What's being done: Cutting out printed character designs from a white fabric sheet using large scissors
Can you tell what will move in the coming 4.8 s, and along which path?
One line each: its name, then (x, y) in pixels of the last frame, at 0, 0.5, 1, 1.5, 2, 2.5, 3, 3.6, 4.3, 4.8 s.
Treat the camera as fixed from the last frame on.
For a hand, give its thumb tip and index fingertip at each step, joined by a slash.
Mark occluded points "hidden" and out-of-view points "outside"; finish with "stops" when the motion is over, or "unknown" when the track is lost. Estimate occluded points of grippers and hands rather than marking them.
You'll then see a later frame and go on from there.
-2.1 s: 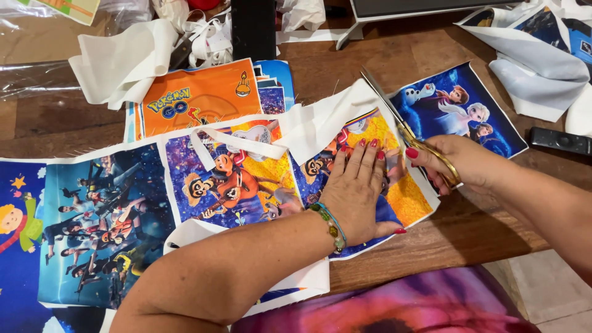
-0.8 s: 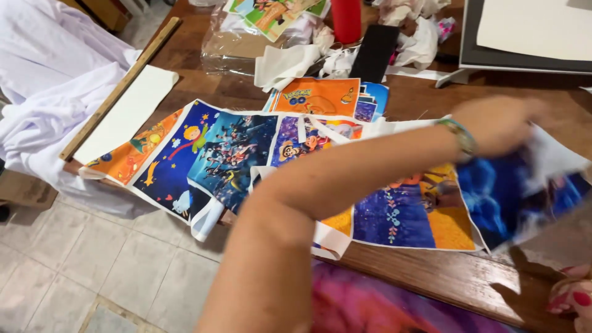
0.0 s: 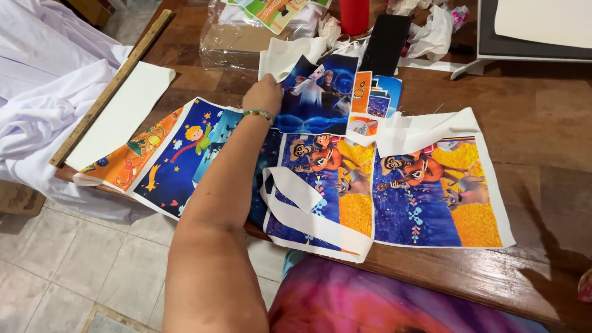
large gold-handled scissors: hidden outside outside outside outside (548, 332) (527, 304) stops
fabric sheet printed with cartoon panels: (310, 180) (318, 179) (342, 172) (315, 179) (338, 167) (324, 164) stops
blue Frozen fabric cutout: (316, 94) (327, 101) stops
white fabric edge strip: (430, 127) (458, 130) (521, 144) outside stops
left hand: (280, 86)/(274, 87) (448, 149)/(441, 112) outside/(570, 87) (537, 134)/(553, 113) (435, 253)/(461, 225) (413, 227)/(427, 179) stops

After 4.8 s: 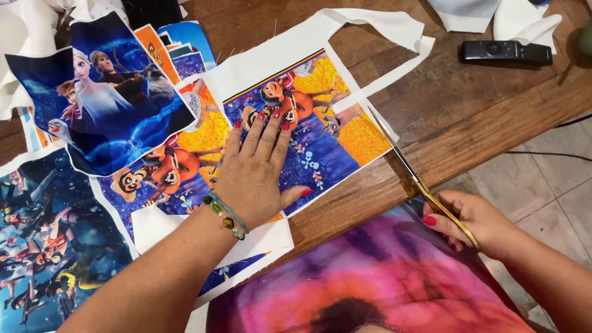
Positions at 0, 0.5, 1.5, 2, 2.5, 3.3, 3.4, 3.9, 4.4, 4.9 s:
large gold-handled scissors: (419, 184) (412, 173) (413, 174) (409, 164) (406, 161) (404, 156) (406, 159) (407, 159) (396, 153) (398, 151)
fabric sheet printed with cartoon panels: (162, 183) (160, 185) (159, 184) (158, 187) (156, 187) (164, 182) (165, 184) (166, 177) (140, 174) (133, 174)
left hand: (309, 189)/(290, 129) (310, 191)/(287, 129) (310, 191)/(284, 129) (309, 191)/(284, 130) (308, 193)/(285, 131) (341, 164)/(345, 120) (346, 160)/(347, 111) (358, 102)/(349, 51) (271, 195)/(248, 133) (268, 197)/(246, 133)
right hand: (426, 220)/(429, 220) (420, 209)/(424, 209) (419, 207)/(431, 214) (414, 200)/(426, 201) (410, 194)/(425, 197) (414, 183)/(431, 196) (417, 186)/(433, 198) (418, 185)/(428, 196) (400, 190)/(412, 194) (400, 183)/(410, 187)

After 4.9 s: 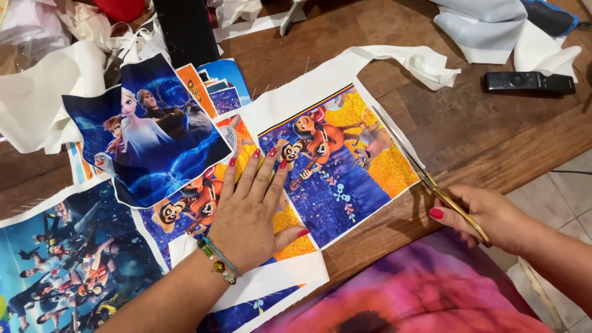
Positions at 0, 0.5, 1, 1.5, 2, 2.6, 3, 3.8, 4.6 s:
large gold-handled scissors: (429, 180) (426, 175) (423, 172) (418, 167) (413, 158) (408, 152) (406, 148) (400, 139) (394, 131)
right hand: (434, 212)/(443, 217) (430, 205)/(440, 211) (427, 204)/(439, 209) (423, 198)/(431, 207) (417, 187)/(427, 198) (411, 183)/(429, 192) (407, 177)/(426, 186) (404, 167)/(420, 176) (396, 156)/(412, 166)

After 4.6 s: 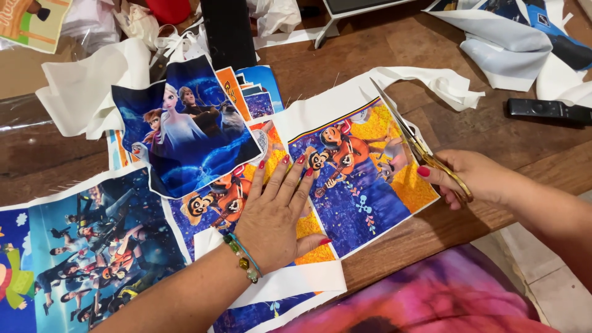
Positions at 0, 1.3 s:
right hand: (420, 170)/(434, 182) (414, 155)/(430, 167)

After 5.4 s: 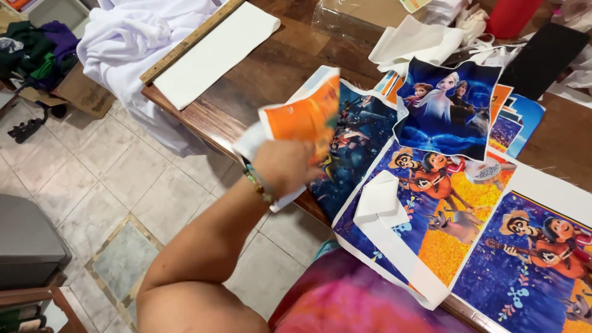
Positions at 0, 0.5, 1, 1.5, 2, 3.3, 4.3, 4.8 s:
fabric sheet printed with cartoon panels: (412, 199) (413, 200) (405, 204) (396, 202) (389, 201) (406, 206) (403, 203) (404, 201)
left hand: (322, 174)/(306, 161) (294, 139)/(276, 139) (260, 51)/(260, 48) (333, 82)/(311, 75) (414, 76)/(385, 84) (362, 210)/(359, 181) (282, 187)/(273, 165) (300, 180)/(292, 157)

